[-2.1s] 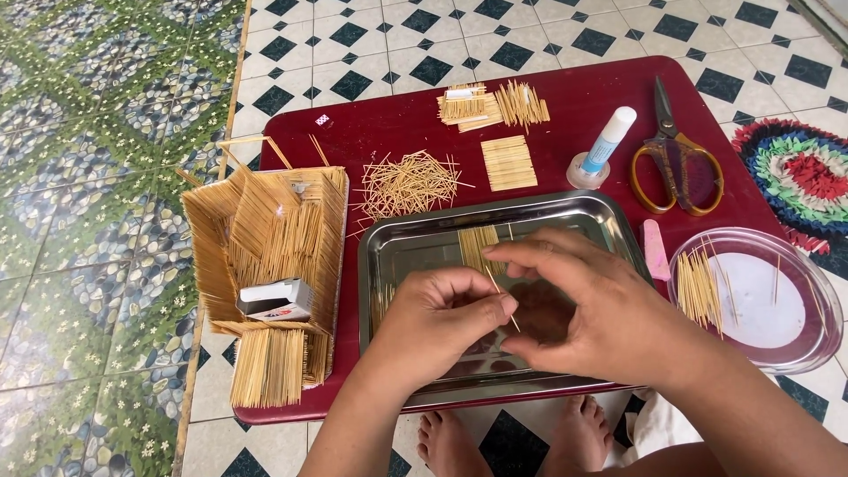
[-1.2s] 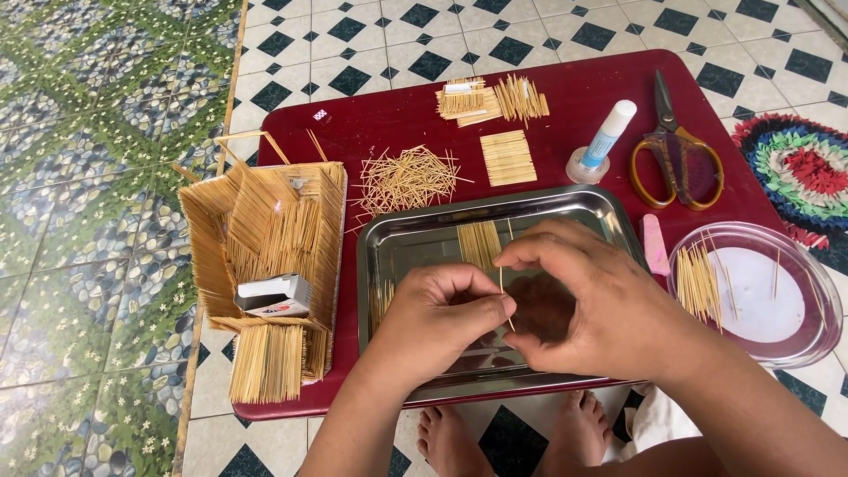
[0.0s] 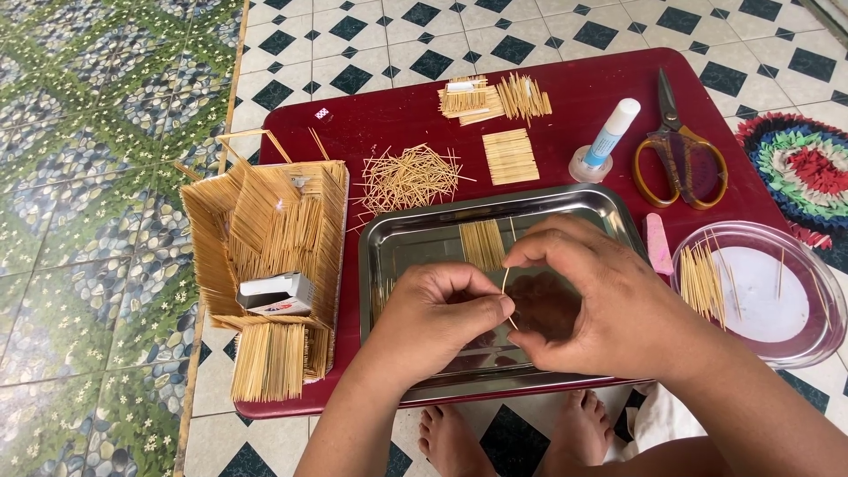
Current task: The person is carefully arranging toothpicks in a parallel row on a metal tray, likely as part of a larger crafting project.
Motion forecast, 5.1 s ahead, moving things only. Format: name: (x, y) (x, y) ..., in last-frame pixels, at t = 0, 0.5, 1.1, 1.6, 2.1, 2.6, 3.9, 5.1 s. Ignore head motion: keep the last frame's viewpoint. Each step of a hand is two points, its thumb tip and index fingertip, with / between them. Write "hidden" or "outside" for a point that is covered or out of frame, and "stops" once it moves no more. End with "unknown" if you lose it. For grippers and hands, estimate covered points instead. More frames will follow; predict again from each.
wooden toothpick: (505, 298) (496, 293) (500, 296) (502, 297) (503, 297) (503, 293) (503, 293) (497, 271)
left hand: (511, 303)/(503, 319) (506, 295)/(495, 313) (513, 303)/(498, 321) (511, 298)/(497, 316) (515, 300)/(505, 315) (515, 297)/(504, 310) (508, 297)/(501, 312) (480, 289)/(483, 313)
right hand: (519, 337)/(511, 265) (527, 340)/(509, 241) (513, 342)/(486, 259) (512, 339)/(494, 263) (512, 340)/(493, 262) (507, 346)/(490, 248) (519, 330)/(514, 261) (508, 275)/(517, 274)

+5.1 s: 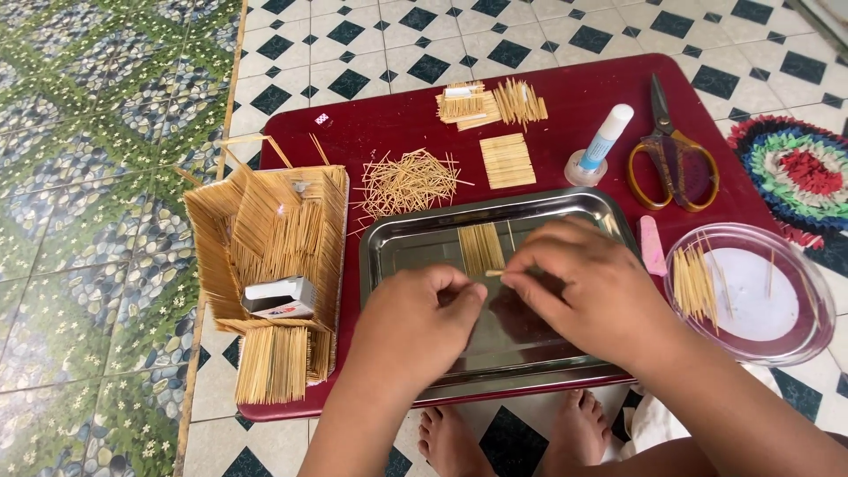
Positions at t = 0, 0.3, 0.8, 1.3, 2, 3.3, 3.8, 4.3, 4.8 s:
wooden toothpick: (496, 273) (446, 167) hidden hidden hidden hidden hidden hidden hidden
wooden toothpick: hidden hidden hidden hidden hidden (496, 309) (504, 329) (494, 296) (484, 272)
wooden toothpick: hidden hidden hidden hidden hidden (496, 286) (505, 290) (576, 241) (569, 243)
wooden toothpick: hidden hidden hidden hidden hidden (496, 289) (504, 291) (573, 245) (568, 246)
left hand: (480, 291)/(482, 315) (472, 313)/(468, 339) (366, 348)/(357, 332) (376, 344)/(372, 326) (380, 342)/(374, 324) (493, 311)/(490, 329) (506, 325)/(498, 335) (496, 287)/(497, 294) (491, 282)/(485, 265)
right hand: (507, 278)/(516, 276) (465, 171)/(463, 174) (557, 172)/(540, 162) (574, 236)/(562, 229) (561, 248)/(546, 245) (493, 369)/(482, 238) (506, 286)/(505, 298) (584, 219)/(586, 231) (578, 224)/(576, 236)

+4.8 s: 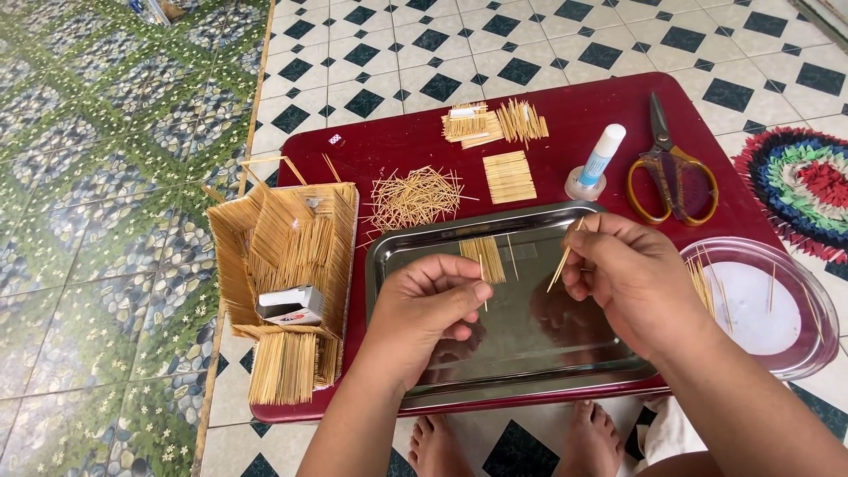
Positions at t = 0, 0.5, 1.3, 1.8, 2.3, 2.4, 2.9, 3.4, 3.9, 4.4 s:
wooden toothpick: (564, 256) (573, 246) (509, 281) (526, 283) (512, 293) (511, 293) (502, 298) stops
wooden toothpick: (563, 258) (571, 249) (500, 297) (482, 289) (507, 303) stops
left hand: (489, 292)/(483, 276) (418, 196)/(426, 188) (506, 296)/(508, 304) (482, 283)/(500, 285) (516, 306)/(512, 312) (513, 305)/(510, 312) (507, 302)/(505, 306) stops
right hand: (573, 237)/(571, 249) (579, 229)/(577, 242) (513, 279)/(512, 296) (530, 270)/(530, 286) (511, 288)/(515, 308) (510, 288)/(515, 307) (510, 356)/(492, 261) (508, 349)/(494, 269) stops

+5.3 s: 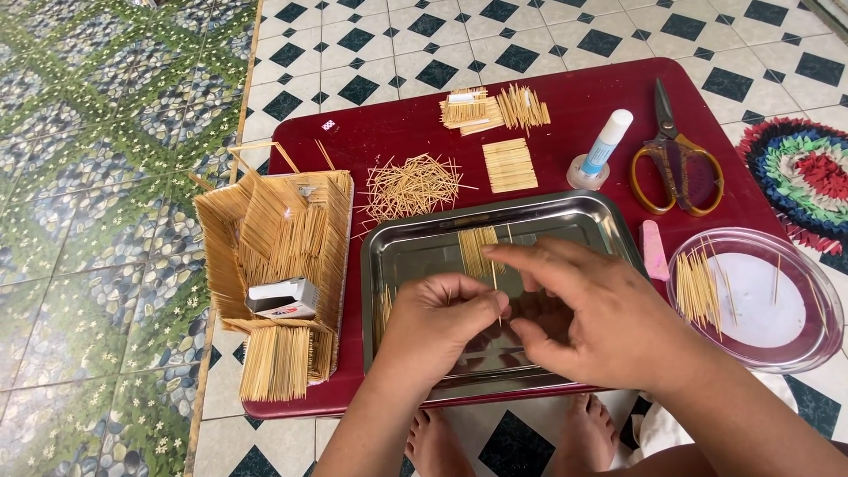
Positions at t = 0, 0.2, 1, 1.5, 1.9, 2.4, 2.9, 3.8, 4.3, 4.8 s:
wooden toothpick: (497, 293) (491, 285) (500, 300) (500, 299) (507, 284) (515, 289) (521, 238) (501, 253) stops
left hand: (504, 300)/(506, 304) (492, 291)/(494, 299) (508, 297)/(509, 309) (507, 296)/(507, 311) (504, 306)/(507, 302) (507, 291)/(505, 293) (489, 266)/(484, 245) (490, 291)/(500, 243) (488, 290)/(499, 243) (486, 294)/(499, 252)
right hand: (522, 329)/(486, 254) (525, 309)/(504, 280) (509, 344)/(491, 267) (507, 345)/(493, 266) (525, 302)/(507, 265) (525, 291)/(518, 295) (537, 238)/(535, 236) (514, 261)/(520, 266) (512, 265)/(523, 271) (510, 266)/(523, 274)

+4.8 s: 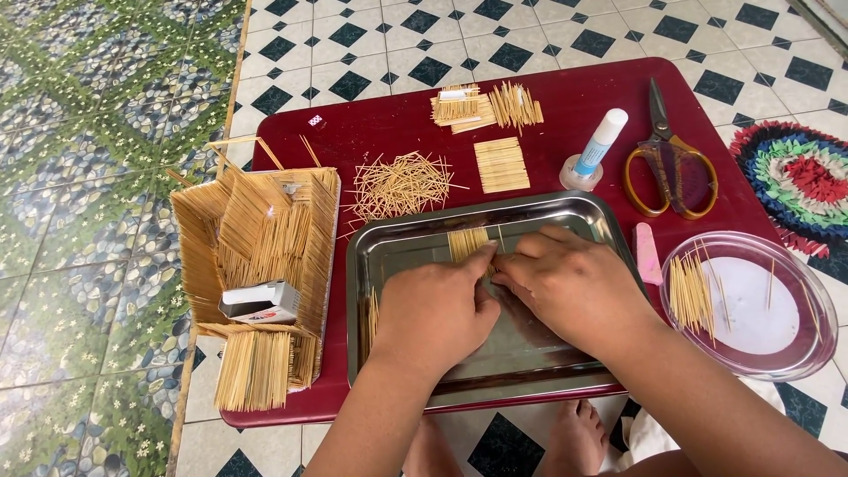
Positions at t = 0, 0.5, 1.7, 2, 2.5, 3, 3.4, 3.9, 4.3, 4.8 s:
left hand: (477, 297)/(490, 254) (475, 299)/(488, 256) (479, 302)/(489, 272) (477, 308)/(489, 273) (480, 309)/(487, 280) (482, 314)/(488, 288) (480, 311)/(487, 285) (480, 316)/(490, 291) (481, 314)/(492, 286) (481, 315)/(486, 303)
right hand: (502, 268)/(515, 276) (501, 268)/(516, 276) (520, 254)/(491, 240) (526, 248)/(493, 243) (521, 245)/(493, 241) (525, 250)/(496, 250) (529, 254)/(504, 253) (527, 256)/(503, 254) (531, 258)/(500, 245) (517, 254)/(497, 258)

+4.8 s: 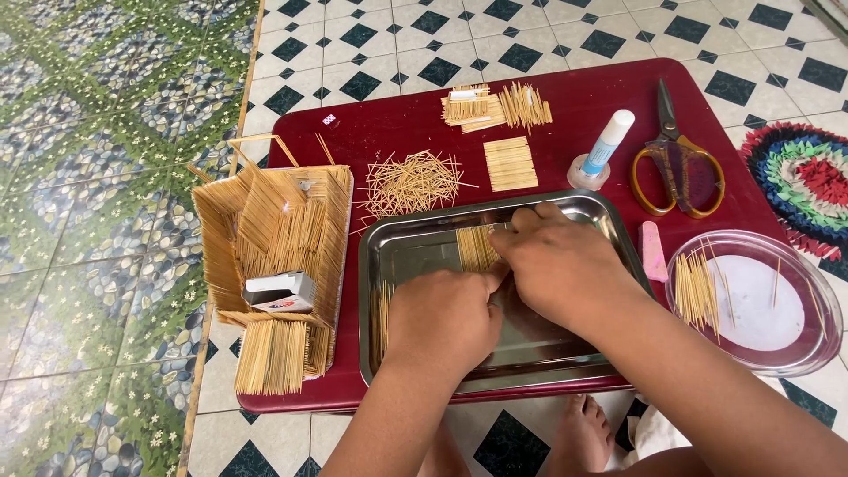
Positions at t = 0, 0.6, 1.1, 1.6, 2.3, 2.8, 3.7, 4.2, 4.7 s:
left hand: (488, 311)/(493, 301) (484, 309)/(486, 308) (484, 308)/(483, 312) (475, 310)/(486, 290) (459, 301)/(473, 267) (440, 282)/(470, 277) (498, 278)/(502, 279) (498, 278)/(496, 280) (480, 256)/(480, 259)
right hand: (524, 253)/(505, 257) (525, 260)/(510, 270) (522, 260)/(511, 274) (526, 262)/(513, 275) (522, 259)/(499, 257) (581, 255)/(542, 217) (494, 325)/(483, 251) (490, 323)/(483, 257) (491, 308)/(486, 297)

